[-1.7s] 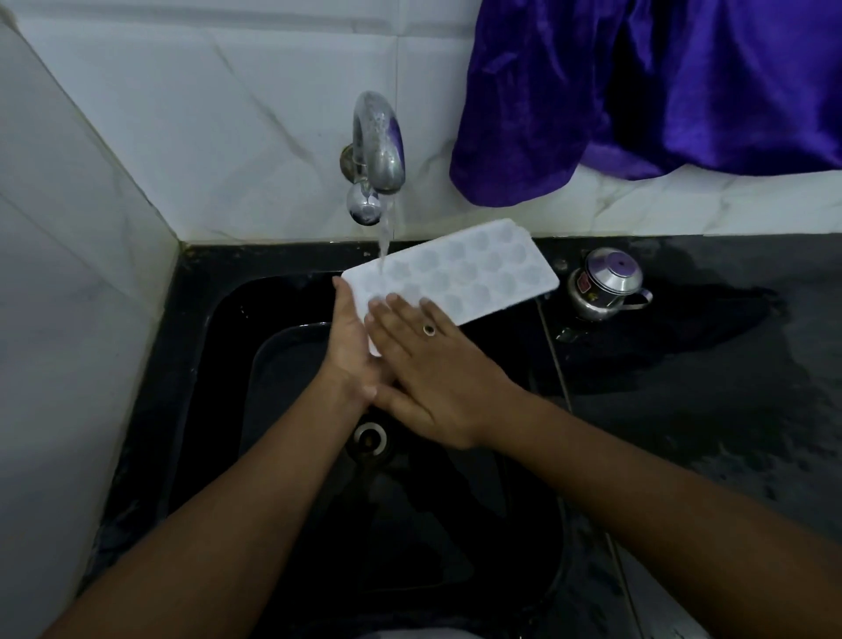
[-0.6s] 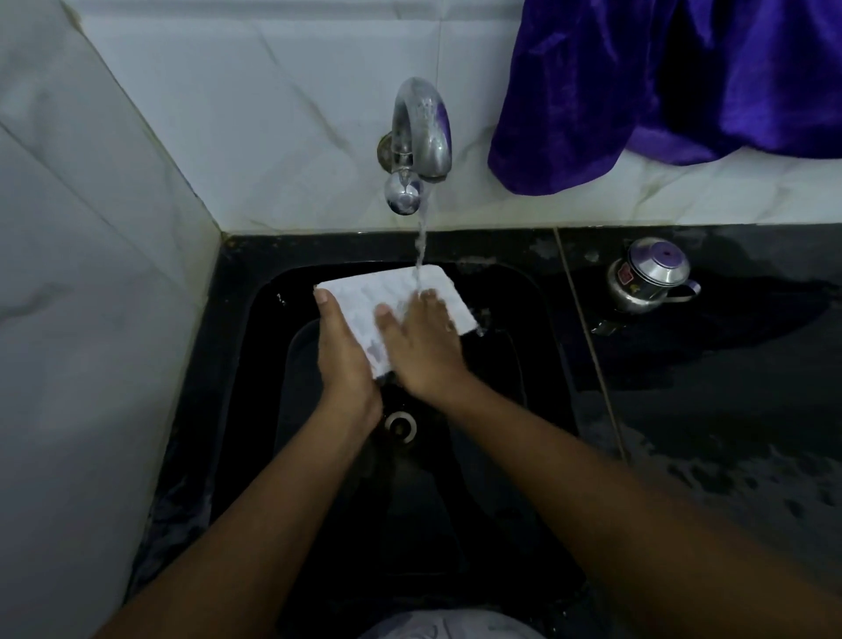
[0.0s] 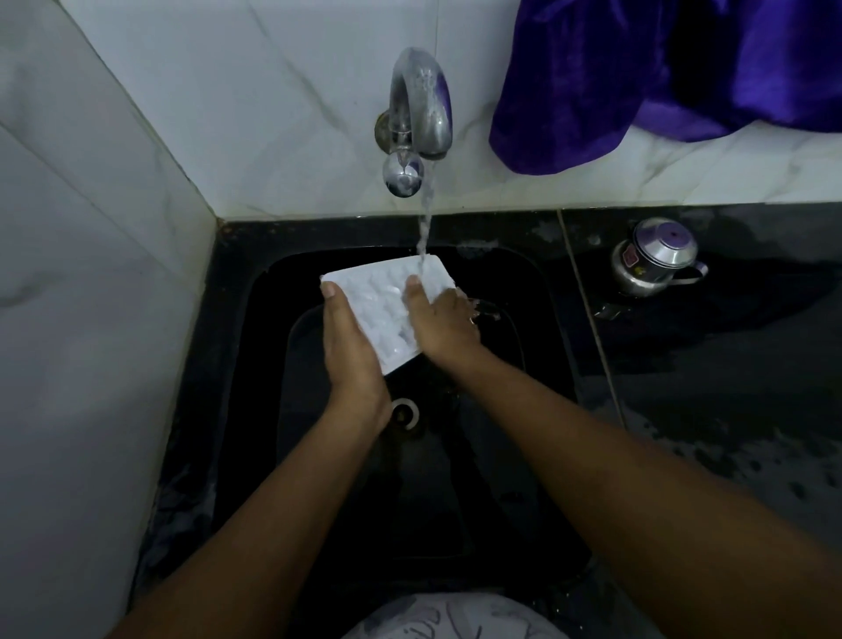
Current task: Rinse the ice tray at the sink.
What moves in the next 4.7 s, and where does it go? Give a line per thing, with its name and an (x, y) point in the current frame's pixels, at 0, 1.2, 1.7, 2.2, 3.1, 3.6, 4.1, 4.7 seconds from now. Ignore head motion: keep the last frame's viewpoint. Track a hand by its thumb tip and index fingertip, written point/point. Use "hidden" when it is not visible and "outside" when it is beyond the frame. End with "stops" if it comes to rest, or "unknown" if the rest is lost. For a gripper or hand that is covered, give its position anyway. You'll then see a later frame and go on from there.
white plastic ice tray: (397, 306) (408, 305) (409, 313) (369, 314) (339, 319) (373, 315) (458, 320) (427, 341)
left hand: (328, 285)/(362, 286) (319, 284)/(376, 287) (328, 289)/(369, 290) (255, 295)/(315, 284) (248, 334)/(273, 342) (280, 325)/(311, 323) (403, 290)/(427, 270) (427, 251)/(427, 262)
right hand: (409, 282)/(449, 297) (357, 307)/(405, 273) (370, 268)/(421, 266) (445, 255)/(441, 273) (407, 268)/(391, 283) (446, 247)/(440, 275) (505, 339)/(493, 352) (453, 257)/(440, 269)

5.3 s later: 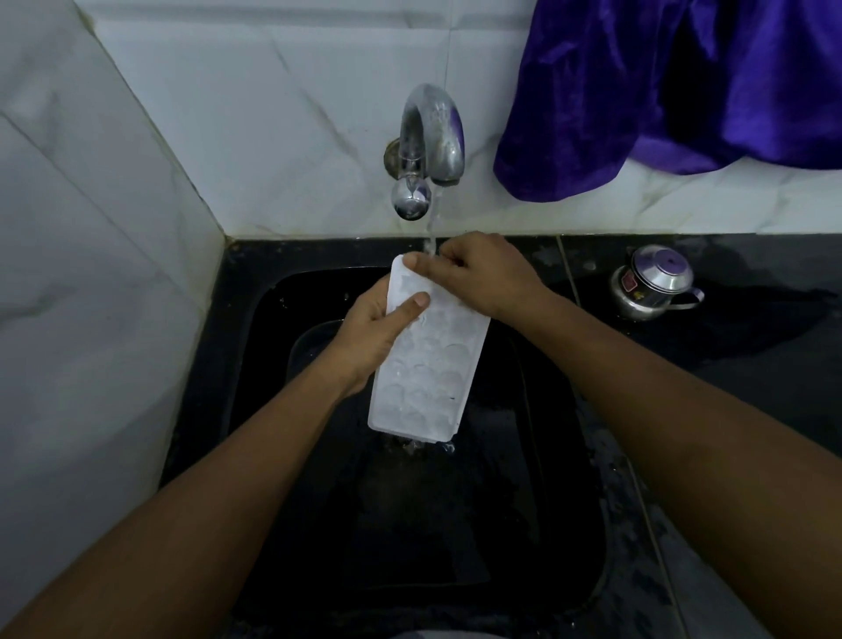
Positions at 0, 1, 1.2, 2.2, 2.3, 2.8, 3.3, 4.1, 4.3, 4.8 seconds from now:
white plastic ice tray: (426, 356) (414, 358) (386, 344) (399, 345) (389, 326) (432, 364) (471, 321) (478, 309) (466, 325) (438, 335)
left hand: (421, 294)/(427, 280) (381, 289)/(393, 288) (342, 280)/(358, 286) (357, 271)/(370, 275) (338, 257)/(354, 260) (380, 281)/(405, 288) (421, 302)/(431, 285) (385, 357)/(406, 343) (369, 309)/(381, 292) (369, 277)/(381, 260)
right hand: (408, 261)/(455, 285) (446, 287)/(427, 281) (433, 332)/(418, 313) (432, 246)/(436, 274) (420, 256)/(414, 284) (446, 278)/(428, 300) (518, 245)/(495, 267) (541, 261)/(510, 271) (532, 316)/(500, 312) (492, 342)/(511, 357)

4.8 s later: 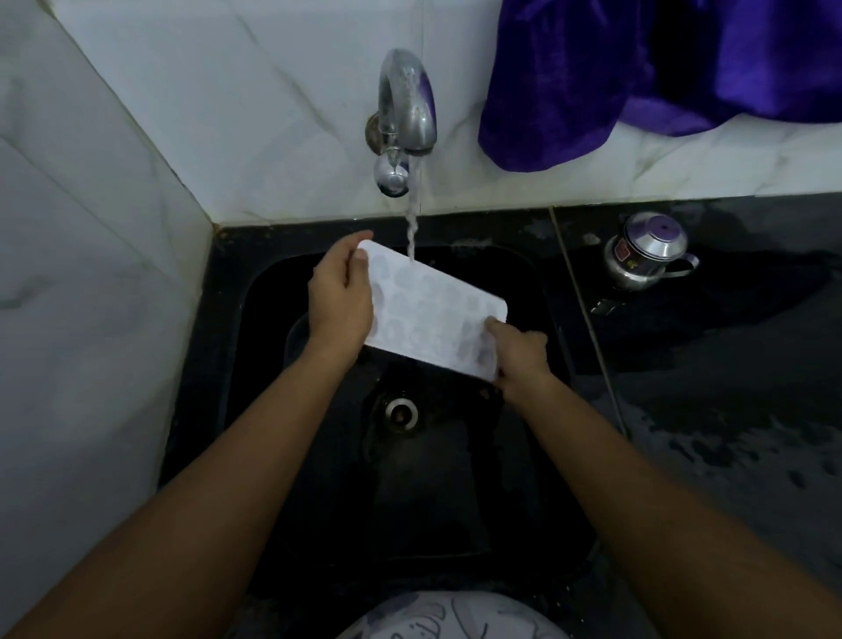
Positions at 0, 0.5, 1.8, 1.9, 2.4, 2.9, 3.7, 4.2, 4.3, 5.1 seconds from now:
white plastic ice tray: (429, 314) (452, 336) (421, 320) (412, 321) (428, 334) (439, 354) (452, 346) (433, 317) (417, 313) (399, 274)
left hand: (354, 257)/(366, 239) (419, 267)/(434, 245) (398, 246)/(402, 234) (386, 245)/(378, 232) (342, 239)/(415, 247) (365, 246)/(420, 252) (372, 227)/(452, 245) (359, 212)/(435, 224) (344, 228)/(400, 224) (360, 266)/(406, 267)
right hand: (484, 318)/(504, 333) (457, 267)/(447, 278) (437, 261)/(421, 253) (437, 257)/(413, 259) (446, 242)/(428, 269) (404, 276)/(404, 264) (431, 250)/(427, 239) (435, 273)/(448, 248) (451, 286)/(464, 315) (358, 302)/(379, 262)

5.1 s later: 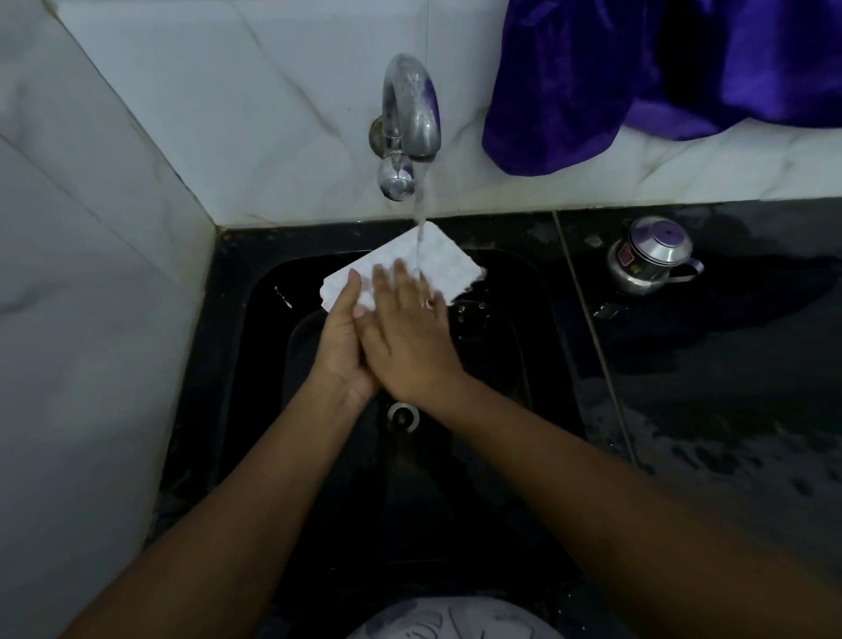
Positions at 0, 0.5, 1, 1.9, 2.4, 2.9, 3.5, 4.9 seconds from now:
white plastic ice tray: (401, 278) (382, 269) (381, 281) (366, 318) (381, 345) (363, 367) (389, 343) (428, 331)
left hand: (362, 270)/(409, 272) (371, 275)/(401, 267) (387, 288)/(403, 275) (381, 331)/(382, 307) (388, 375)/(387, 336) (299, 398)/(320, 380) (322, 365)/(324, 361) (353, 307)/(382, 289)
right hand: (361, 306)/(382, 266) (364, 304)/(408, 280) (385, 302)/(405, 286) (390, 314)/(397, 301) (405, 273)/(419, 268) (425, 293)/(416, 304) (422, 248)/(432, 280) (368, 261)/(398, 264)

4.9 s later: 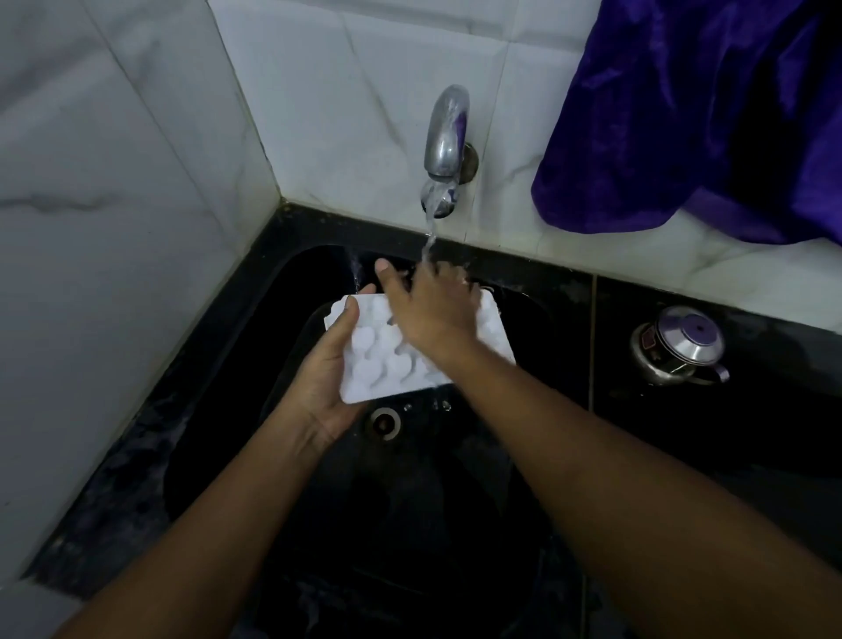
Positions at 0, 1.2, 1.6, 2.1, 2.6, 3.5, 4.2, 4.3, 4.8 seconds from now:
white plastic ice tray: (418, 344) (417, 328) (440, 304) (385, 303) (419, 324) (429, 325) (399, 308) (386, 307) (445, 310)
left hand: (353, 297)/(387, 291) (338, 274)/(385, 277) (358, 283)/(379, 286) (313, 308)/(326, 301) (337, 314)/(353, 296) (339, 318)/(355, 315) (333, 355)/(342, 338) (315, 348)/(323, 336) (384, 276)/(393, 264)
right hand: (384, 261)/(417, 275) (457, 259)/(456, 298) (516, 274)/(505, 286) (463, 312)/(459, 298) (497, 368)/(493, 349) (511, 315)/(504, 304) (450, 258)/(442, 256) (443, 256)/(434, 254) (498, 354)/(483, 348)

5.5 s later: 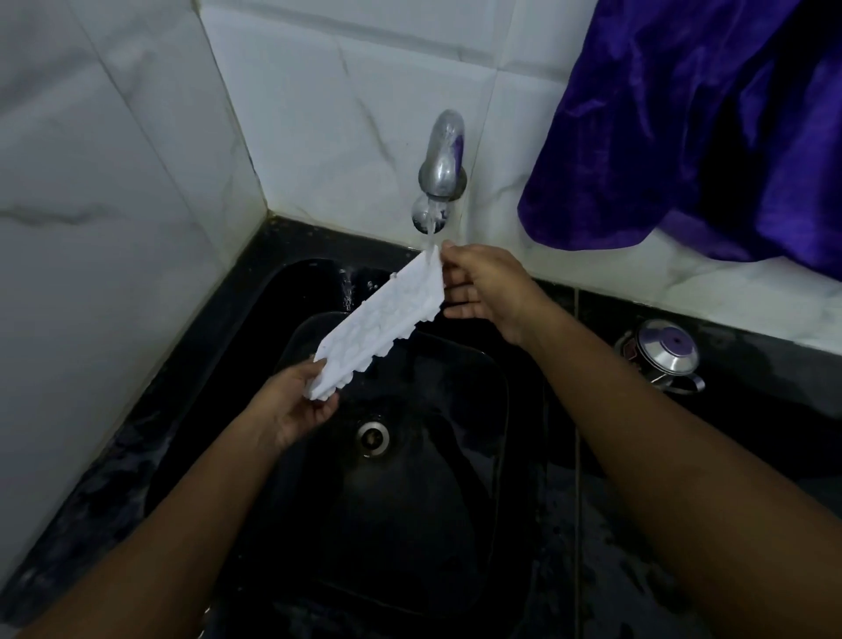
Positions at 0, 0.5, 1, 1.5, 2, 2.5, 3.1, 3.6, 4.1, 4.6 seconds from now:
white plastic ice tray: (382, 323) (366, 352) (363, 368) (376, 359) (342, 374) (346, 336) (363, 444) (372, 424) (373, 465) (367, 497)
left hand: (324, 366)/(334, 365) (297, 333)/(295, 315) (299, 348)/(305, 314) (295, 356)/(301, 306) (209, 327)/(243, 338) (211, 337)/(220, 250) (289, 460)/(304, 411) (277, 461)/(261, 385) (283, 466)/(275, 396) (287, 498)/(299, 439)
right hand: (441, 240)/(432, 261) (422, 202)/(414, 221) (444, 367)/(441, 368) (478, 346)/(473, 338) (460, 370)/(462, 346) (510, 318)/(487, 315) (454, 436)/(453, 436) (470, 461)/(496, 429) (466, 468)/(471, 451) (467, 489)/(477, 469)

